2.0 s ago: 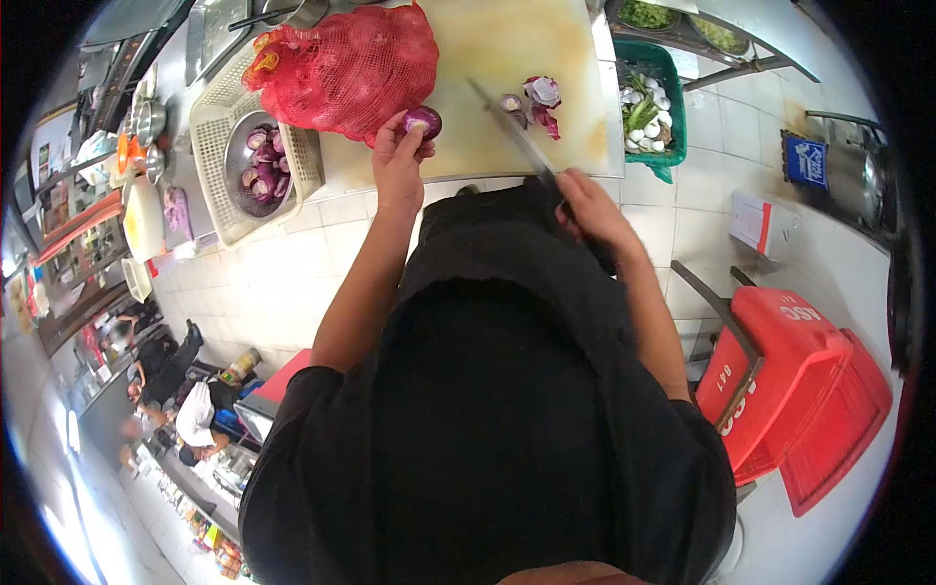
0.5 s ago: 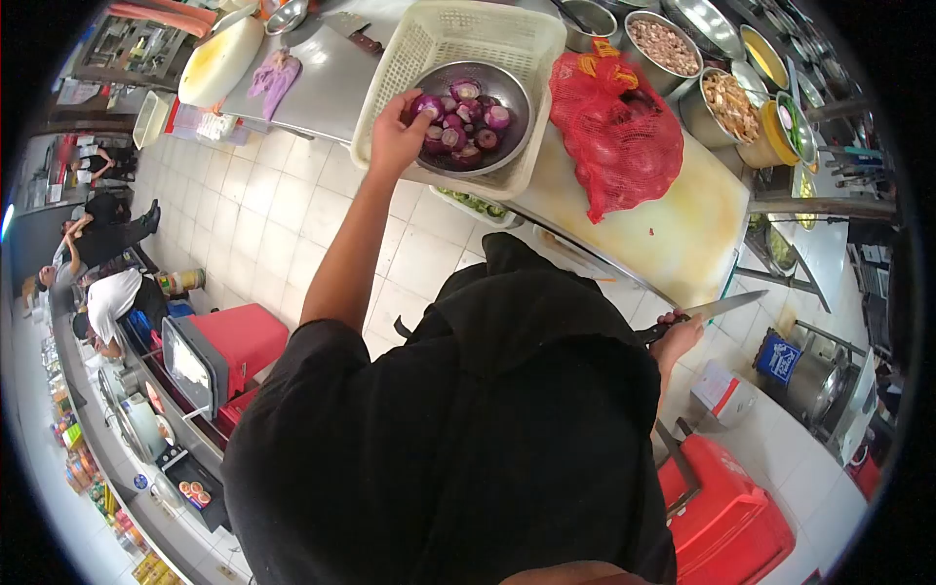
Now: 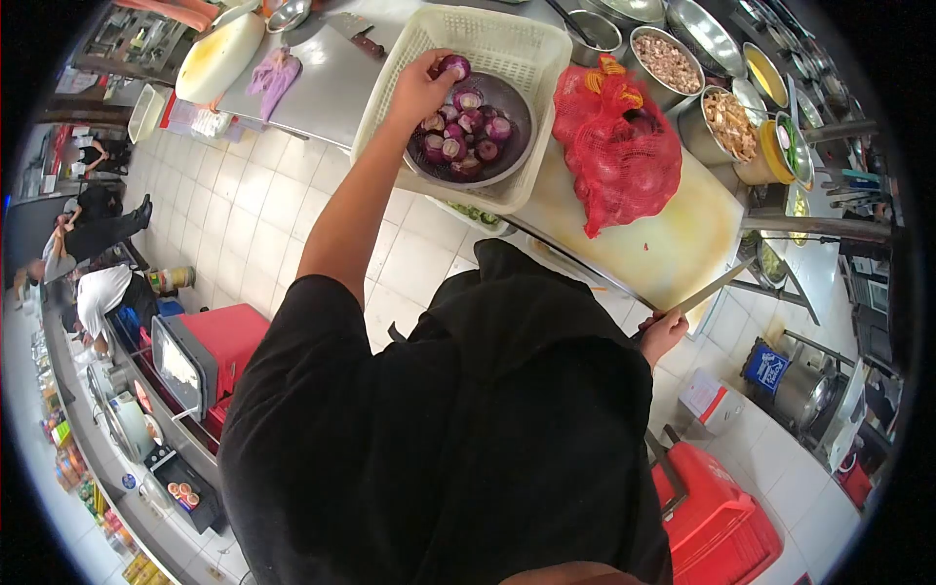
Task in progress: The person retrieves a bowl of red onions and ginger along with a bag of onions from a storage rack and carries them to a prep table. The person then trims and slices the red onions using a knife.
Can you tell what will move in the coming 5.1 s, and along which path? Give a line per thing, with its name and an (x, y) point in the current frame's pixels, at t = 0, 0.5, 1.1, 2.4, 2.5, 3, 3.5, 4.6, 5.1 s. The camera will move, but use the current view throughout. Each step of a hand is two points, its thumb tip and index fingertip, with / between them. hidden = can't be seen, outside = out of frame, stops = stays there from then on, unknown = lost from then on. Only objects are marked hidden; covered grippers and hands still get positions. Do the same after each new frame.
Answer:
large kitchen knife with black handle: (693, 300) (688, 300) (684, 305) (695, 329) (671, 321) (700, 339) (673, 291) (681, 304) (692, 283)
peeled red onion: (453, 69) (472, 95) hidden hidden hidden hidden hidden hidden hidden
red onion: hidden hidden hidden hidden (609, 115) (643, 207) (648, 245) (663, 255) (676, 252)
left hand: (458, 73)/(452, 55) (478, 98)/(478, 75) (646, 137)/(658, 124) (612, 132)/(611, 106) (611, 127)/(608, 95) (645, 224)/(645, 188) (642, 257)/(650, 233) (665, 264)/(670, 245) (672, 261)/(680, 242)
right hand: (679, 308)/(672, 311) (677, 306)/(674, 311) (672, 308)/(671, 311) (685, 341)/(678, 344) (669, 340)/(663, 342) (699, 338)/(691, 342) (662, 332)/(675, 309) (673, 344)/(690, 310) (682, 320)/(696, 286)

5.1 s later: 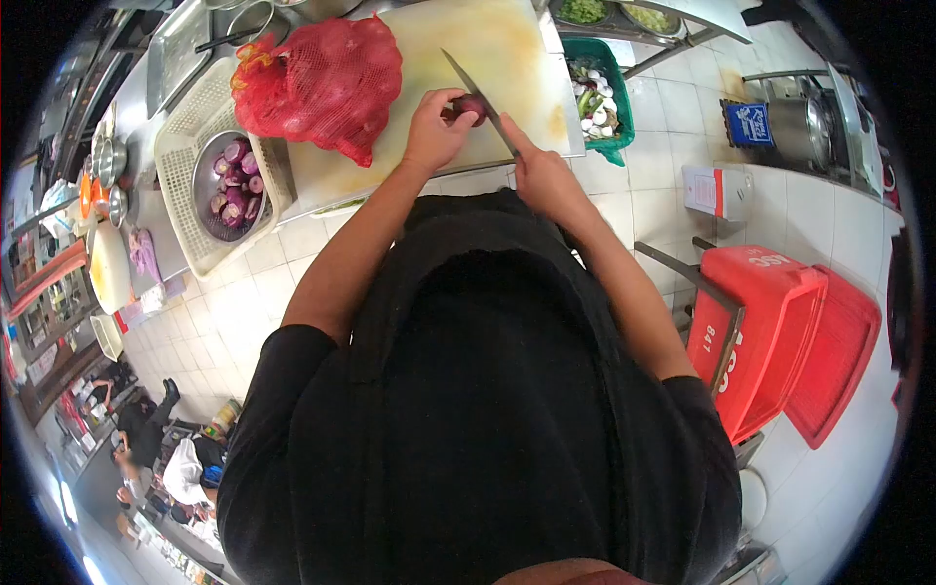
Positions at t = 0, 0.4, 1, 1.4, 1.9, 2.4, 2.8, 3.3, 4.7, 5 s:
large kitchen knife with black handle: (497, 123) (477, 127) (475, 146) (484, 147) (503, 176) (491, 157) (465, 131) (457, 130) (489, 109) (478, 118)
red onion: (468, 110) (446, 125) (428, 119) (433, 120) (431, 116) (433, 112) (433, 109) (425, 110) (459, 128) (449, 126)
left hand: (472, 120)/(462, 98) (439, 132)/(434, 114) (421, 116)/(417, 107) (427, 116)/(422, 103) (431, 112)/(421, 102) (432, 110)/(424, 100) (434, 108)/(423, 96) (434, 107)/(419, 99) (445, 121)/(458, 106) (441, 123)/(449, 114)
right hand: (519, 164)/(506, 121) (497, 157)/(487, 119) (503, 175)/(490, 137) (519, 192)/(505, 149) (538, 215)/(521, 174) (527, 194)/(506, 153) (488, 157)/(470, 118) (479, 157)/(468, 122) (505, 105)/(498, 143) (498, 106)/(487, 150)

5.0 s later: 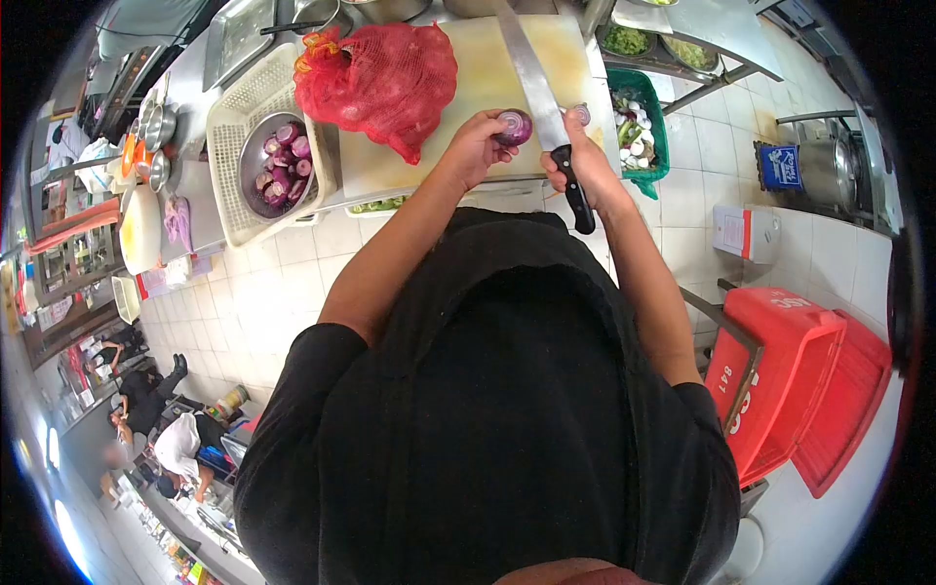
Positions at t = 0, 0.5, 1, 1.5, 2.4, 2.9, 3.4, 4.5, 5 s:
large kitchen knife with black handle: (547, 120) (556, 116) (560, 106) (559, 82) (541, 88) (601, 71) (584, 67) (539, 93) (561, 90)
red onion: (512, 127) (526, 130) (524, 118) (519, 103) (517, 107) (521, 103) (528, 109) (523, 116) (526, 106)
left hand: (505, 122)/(513, 115) (518, 122)/(527, 120) (509, 104)/(524, 106) (497, 83)/(525, 99) (507, 80)/(525, 87) (504, 81)/(529, 93) (508, 84)/(544, 88) (536, 121)/(527, 95) (532, 104)/(530, 86)
right hand: (569, 110)/(551, 156) (577, 109)/(564, 160) (580, 103)/(562, 148) (583, 87)/(556, 124) (577, 93)/(561, 147) (614, 113)/(572, 83) (597, 126)/(551, 82) (555, 67)/(540, 119) (590, 88)/(569, 143)

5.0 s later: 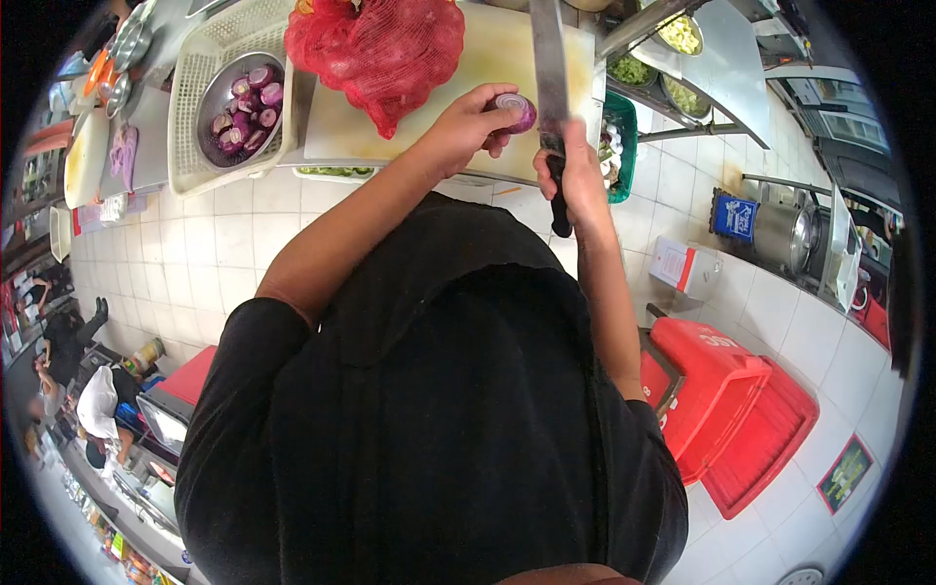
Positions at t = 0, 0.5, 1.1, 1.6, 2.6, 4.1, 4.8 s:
large kitchen knife with black handle: (551, 110) (573, 106) (556, 115) (520, 105) (536, 104) (511, 103) (513, 101)
red onion: (512, 114) (518, 118) (501, 122) (497, 123) (503, 125) (488, 119) (487, 122)
left hand: (520, 114)/(520, 96) (521, 111)/(524, 100) (499, 106)/(504, 103) (498, 112)/(499, 103) (495, 107)/(514, 107) (482, 107)/(491, 101) (489, 120)/(486, 96)
right hand: (580, 116)/(542, 157) (599, 115)/(560, 161) (576, 111)/(558, 145) (542, 111)/(527, 149) (561, 112)/(532, 147) (534, 116)/(513, 119) (540, 103)/(525, 140)

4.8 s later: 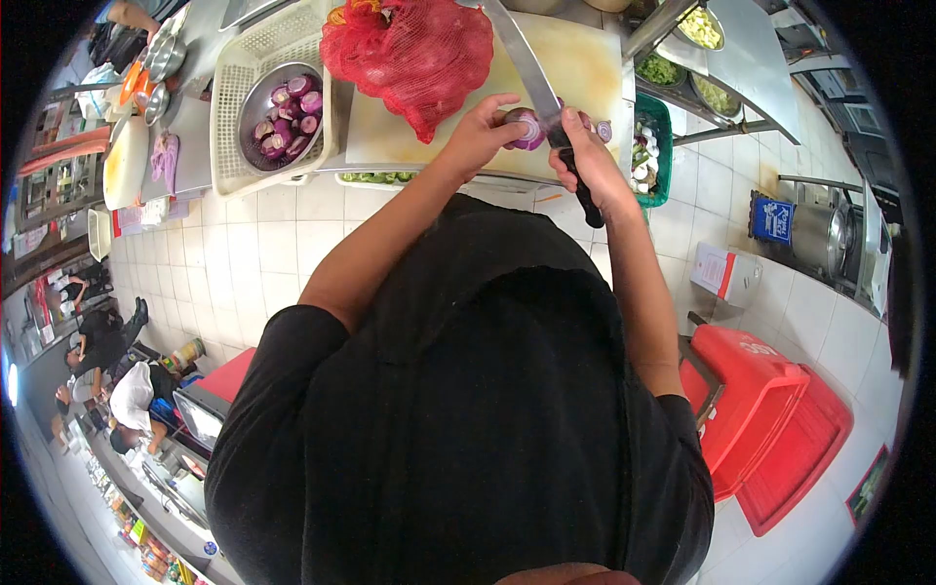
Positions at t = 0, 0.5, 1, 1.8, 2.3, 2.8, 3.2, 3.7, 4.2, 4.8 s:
large kitchen knife with black handle: (546, 108) (549, 115) (557, 121) (594, 119) (574, 121) (570, 120) (542, 114) (565, 116) (543, 113) (573, 113)
left hand: (525, 126)/(522, 104) (532, 130)/(531, 112) (539, 142)/(538, 113) (534, 155)/(526, 119) (511, 118)/(512, 103) (513, 115)/(521, 106) (523, 123)/(516, 113) (522, 130)/(517, 116) (517, 126)/(516, 114) (510, 118)/(512, 110)
right hand: (571, 109)/(560, 146) (573, 118)/(554, 151) (582, 122)/(571, 164) (608, 118)/(591, 147) (598, 133)/(562, 160) (588, 144)/(557, 151) (562, 142)/(547, 126) (583, 118)/(567, 155) (562, 122)/(552, 160) (588, 120)/(571, 153)

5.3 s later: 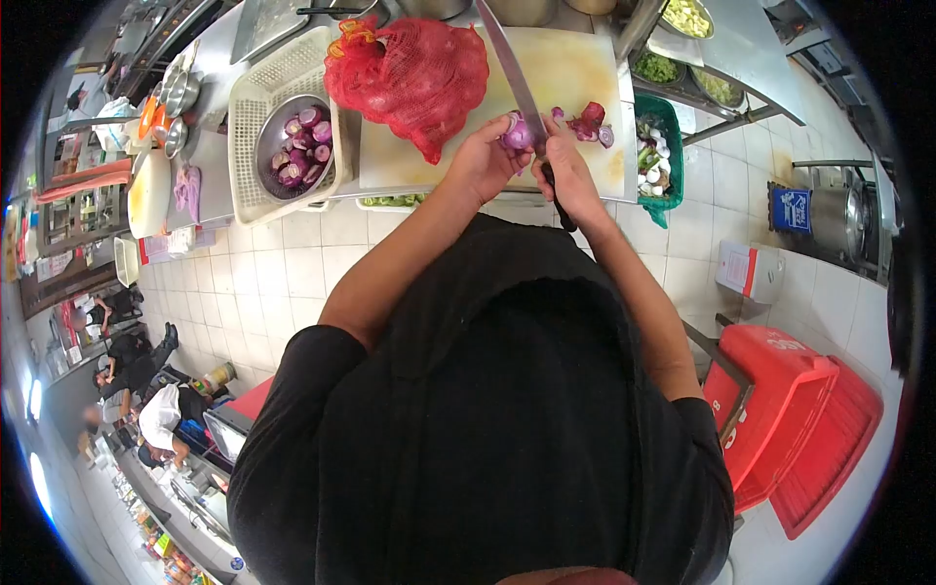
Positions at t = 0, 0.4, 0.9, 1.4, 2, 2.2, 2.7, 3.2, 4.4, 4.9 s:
large kitchen knife with black handle: (529, 114) (544, 111) (529, 127) (537, 127) (551, 121) (528, 121) (531, 126) (548, 127) (526, 116) (550, 110)
left hand: (504, 117)/(522, 118) (510, 126)/(524, 127) (521, 135)/(525, 129) (523, 145)/(524, 134) stops
right hand: (553, 136)/(539, 123) (559, 130)/(552, 158) (555, 138)/(540, 140) (555, 132)/(561, 172) (567, 119)/(554, 144) (550, 124)/(549, 157) (549, 130)/(552, 170) (566, 127)/(562, 163) (551, 121)/(553, 156) (561, 110)/(568, 156)

